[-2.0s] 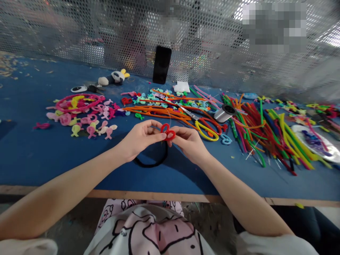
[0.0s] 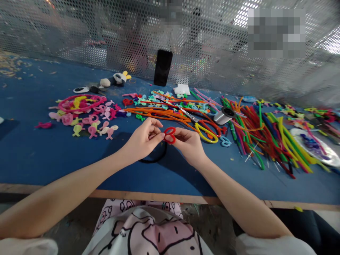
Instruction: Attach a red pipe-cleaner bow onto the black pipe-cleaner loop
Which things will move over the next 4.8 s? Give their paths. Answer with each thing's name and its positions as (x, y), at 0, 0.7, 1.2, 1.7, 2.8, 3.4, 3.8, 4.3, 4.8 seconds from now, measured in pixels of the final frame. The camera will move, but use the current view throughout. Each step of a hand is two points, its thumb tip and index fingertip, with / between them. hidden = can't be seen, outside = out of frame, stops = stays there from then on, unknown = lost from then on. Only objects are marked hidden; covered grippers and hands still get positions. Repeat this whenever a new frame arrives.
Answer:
red pipe-cleaner bow: (169, 135) (170, 133) (172, 130) (170, 127) (167, 129) (173, 135) (171, 134) (174, 130) (172, 131)
left hand: (165, 135)/(161, 129) (166, 139)/(164, 136) (165, 135)/(166, 133) (170, 136)/(168, 133) (165, 133)/(167, 136) (172, 137)/(169, 143) (172, 136)/(168, 142) (171, 142)/(167, 131) (164, 138)/(165, 138)
right hand: (166, 139)/(167, 137) (166, 135)/(167, 137) (169, 133)/(169, 133) (169, 133)/(169, 132) (170, 132)/(168, 134) (169, 138)/(170, 136) (168, 136)/(167, 138) stops

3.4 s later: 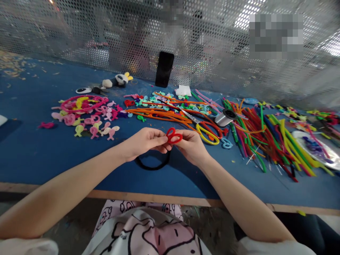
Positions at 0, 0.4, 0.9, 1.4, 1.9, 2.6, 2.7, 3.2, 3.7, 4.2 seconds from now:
red pipe-cleaner bow: (174, 137) (172, 135) (175, 132) (173, 133) (169, 132) (169, 133) (169, 133) (168, 133) (166, 121) (156, 118)
black pipe-cleaner loop: (152, 154) (153, 154) (155, 156) (155, 155) (154, 155) (154, 157) (154, 157) (152, 157) (164, 146) (149, 143)
left hand: (173, 139)/(171, 145) (173, 137)/(169, 143) (172, 144)/(168, 132) (165, 139)/(166, 139) (167, 138)/(166, 131) (171, 137)/(170, 134) (171, 138)/(171, 136) (167, 136)/(167, 137) (167, 130)/(162, 112) (161, 122)/(163, 120)
right hand: (170, 139)/(171, 137) (169, 138)/(169, 139) (170, 135)/(170, 134) (168, 136)/(168, 136) (168, 135)/(168, 138) (175, 131)/(174, 131) (176, 131)/(175, 132) (179, 125)/(179, 128) (171, 110)/(171, 114) (159, 102)/(158, 106)

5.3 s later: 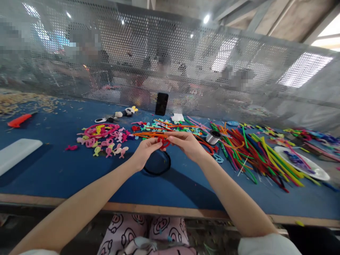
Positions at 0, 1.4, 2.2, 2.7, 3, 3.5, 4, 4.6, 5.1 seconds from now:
red pipe-cleaner bow: (165, 142) (165, 143) (162, 141) (164, 144) (167, 148) (172, 156) (172, 151) (171, 149) (170, 154)
black pipe-cleaner loop: (157, 161) (162, 163) (159, 162) (159, 162) (160, 163) (165, 162) (166, 162) (170, 158) (169, 157)
left hand: (164, 142)/(166, 143) (165, 145)/(165, 145) (163, 143)/(164, 146) (162, 146)/(164, 145) (163, 147)/(167, 146) (168, 156)/(166, 146) (166, 154)/(164, 150) (163, 156)/(170, 153) (165, 158)/(169, 157)
right hand: (168, 139)/(165, 134) (172, 137)/(172, 139) (170, 140)/(168, 138) (165, 148)/(170, 148) (163, 153)/(165, 154) (170, 159)/(166, 160) (167, 155)/(170, 155) (168, 151)/(176, 148) (169, 159)/(173, 151)

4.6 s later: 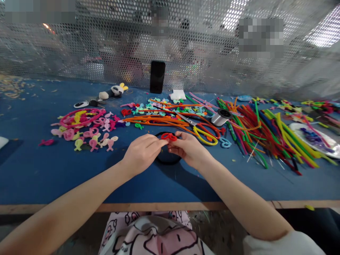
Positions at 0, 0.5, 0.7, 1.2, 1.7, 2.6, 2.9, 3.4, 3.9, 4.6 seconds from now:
red pipe-cleaner bow: (169, 137) (169, 143) (169, 144) (169, 138) (163, 135) (160, 135) (159, 136) (164, 135) (164, 132) (154, 132)
left hand: (160, 147)/(168, 143) (162, 148)/(167, 147) (162, 148)/(168, 147) (159, 144)/(167, 142) (160, 140)/(167, 138) (160, 143)/(156, 140) (159, 144)/(155, 139) (159, 139)/(161, 138) (165, 137)/(167, 141) (156, 134)/(157, 135)
right hand: (166, 140)/(176, 135) (168, 149)/(172, 139) (169, 148)/(173, 131) (170, 143)/(179, 112) (167, 139)/(173, 122) (167, 144)/(166, 122) (166, 146)/(158, 130) (167, 136)/(172, 123) (170, 135)/(179, 127) (166, 139)/(165, 135)

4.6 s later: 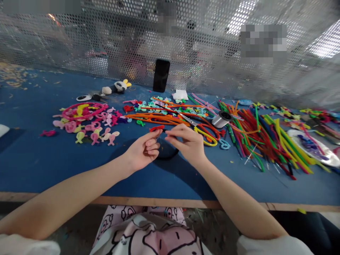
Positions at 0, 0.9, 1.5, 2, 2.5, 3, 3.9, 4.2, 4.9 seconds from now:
red pipe-cleaner bow: (157, 129) (163, 133) (165, 141) (162, 142) (163, 140) (163, 136) stops
left hand: (158, 131)/(159, 132) (165, 134)/(161, 141) (164, 150)/(164, 151) (158, 150)/(159, 154) (159, 145)/(161, 148) (164, 142)/(160, 147) (167, 140)/(158, 146) (167, 141)/(160, 146) (164, 140)/(158, 147)
right hand: (168, 137)/(167, 132) (163, 142)/(167, 144) (162, 149)/(166, 151) (163, 149)/(168, 152) (165, 146)/(168, 148) (167, 138)/(172, 143) (166, 141)/(164, 141) (168, 140)/(165, 140) (167, 144)/(162, 144)

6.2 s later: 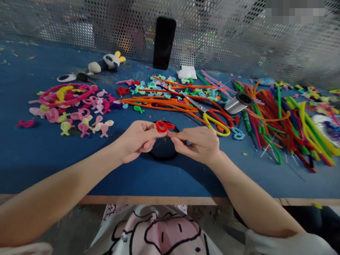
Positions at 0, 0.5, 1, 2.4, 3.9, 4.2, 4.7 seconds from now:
left hand: (172, 136)/(162, 138) (172, 136)/(162, 138) (173, 136)/(164, 138) (166, 123)/(165, 136) (172, 136)/(165, 138) stops
right hand: (173, 138)/(167, 140) (171, 136)/(167, 136) (171, 137)/(168, 137) (169, 137)/(168, 136) (170, 134)/(176, 132) (172, 130)/(177, 132) (173, 131)/(174, 129)

